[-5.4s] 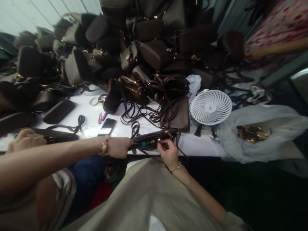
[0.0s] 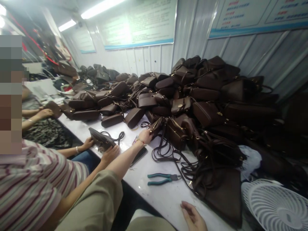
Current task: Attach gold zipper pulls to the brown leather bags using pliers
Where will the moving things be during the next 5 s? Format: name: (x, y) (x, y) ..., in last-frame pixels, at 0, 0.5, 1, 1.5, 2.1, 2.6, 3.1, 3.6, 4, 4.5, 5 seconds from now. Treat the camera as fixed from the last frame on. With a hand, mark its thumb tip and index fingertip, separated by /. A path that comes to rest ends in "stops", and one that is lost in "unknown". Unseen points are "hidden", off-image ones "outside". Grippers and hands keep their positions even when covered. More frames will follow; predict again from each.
green-handled pliers: (164, 178) (164, 178) (163, 179) (155, 164) stops
brown leather bag: (156, 126) (169, 123) (191, 162) (180, 196) (180, 196) (173, 192) (173, 191) (172, 192) (172, 192) (174, 194) (177, 194)
left hand: (154, 133)/(153, 127) (169, 141)/(176, 133) (158, 192)/(163, 185) (143, 167)/(145, 162) (177, 207)/(176, 199) (177, 210)/(178, 199) stops
right hand: (182, 209)/(181, 205) (182, 189)/(180, 170) (208, 162)/(204, 157) (186, 185)/(182, 179) (191, 191)/(190, 185) outside outside outside outside outside outside

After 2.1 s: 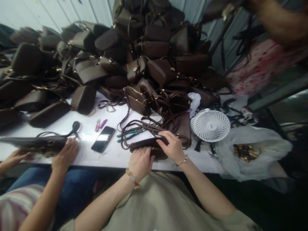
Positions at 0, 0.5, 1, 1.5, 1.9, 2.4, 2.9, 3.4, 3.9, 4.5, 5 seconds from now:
brown leather bag: (152, 148) (146, 148) (146, 147) (146, 148) (145, 149) (147, 149) (149, 148) stops
gold zipper pull: hidden hidden hidden hidden hidden hidden (186, 155) (153, 163) (156, 162) (158, 148) (156, 150)
right hand: (157, 141)/(156, 137) (241, 149)/(240, 148) (234, 143)/(237, 144) (238, 144)/(239, 144) (250, 144)/(248, 144) (273, 145)/(264, 147) (173, 162)/(176, 160) (157, 164)/(160, 157) (157, 160)/(154, 159) (158, 147)/(158, 147) (157, 153)/(156, 153)

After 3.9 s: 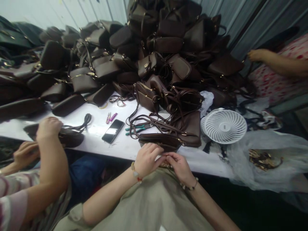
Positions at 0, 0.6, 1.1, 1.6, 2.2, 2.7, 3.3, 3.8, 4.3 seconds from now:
green-handled pliers: (136, 130) (136, 130) (136, 130) (136, 128) (123, 155) (147, 154) (151, 156) (155, 165) (148, 158)
brown leather bag: (160, 142) (159, 142) (159, 143) (162, 145) (162, 145) (163, 146) (165, 148) (168, 141) (157, 133)
gold zipper pull: (164, 157) (166, 145) (165, 147) (167, 147) (167, 147) (167, 148) (167, 151) (167, 147) (157, 142)
left hand: (165, 156)/(162, 152) (165, 159)/(164, 146) (162, 159)/(165, 151) (128, 133)/(130, 132) (121, 164)/(123, 162) (132, 169)/(143, 166) (137, 169)/(151, 163) (140, 184)/(155, 174) (143, 181)/(153, 162)
right hand: (165, 156)/(162, 154) (167, 143)/(166, 144) (165, 149)/(164, 149) (166, 150)/(166, 151) (167, 149)/(168, 149) (166, 151)/(168, 150) (168, 153)/(167, 152) (170, 150)/(170, 148) (158, 146)/(157, 146)

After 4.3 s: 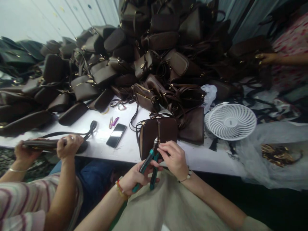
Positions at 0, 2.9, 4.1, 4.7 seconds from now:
green-handled pliers: (150, 163) (139, 139) stops
brown leather bag: (145, 98) (136, 88) (154, 151) (160, 145)
left hand: (146, 187)/(156, 166) (127, 70)/(121, 70) (150, 153)/(152, 153) (163, 153)/(164, 151)

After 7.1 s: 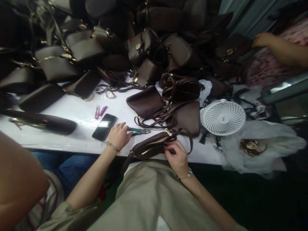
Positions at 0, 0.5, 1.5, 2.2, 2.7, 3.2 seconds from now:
green-handled pliers: (135, 131) (130, 132) (157, 161) (158, 160) (154, 157) (153, 156)
brown leather bag: (154, 145) (154, 146) (161, 147) (163, 136) (156, 131) (155, 128)
gold zipper pull: (167, 146) (167, 143) (168, 149) (169, 139) (163, 133) (160, 131)
left hand: (133, 131)/(130, 130) (129, 138)/(128, 139) (141, 179)/(153, 169) (147, 185)/(163, 159) (147, 181)/(161, 157) (151, 177)/(160, 158)
right hand: (168, 147)/(166, 150) (168, 147)/(168, 150) (170, 153)/(167, 157) (172, 144)/(174, 152) (166, 139)/(170, 149) (164, 138)/(165, 148)

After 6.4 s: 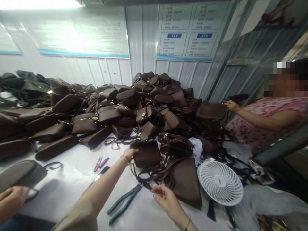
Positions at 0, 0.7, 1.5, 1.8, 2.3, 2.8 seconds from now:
brown leather bag: (146, 154) (154, 193) (149, 204) (155, 202) stops
left hand: (142, 142)/(140, 144) (129, 213)/(143, 211) (151, 221)/(147, 212) (155, 228)/(154, 208) (157, 226)/(154, 206) (158, 226)/(155, 202)
right hand: (153, 195)/(153, 190) (170, 194)/(169, 183) (249, 230)/(245, 220) (260, 219)/(266, 220) (287, 230)/(299, 226) (174, 220)/(168, 218)

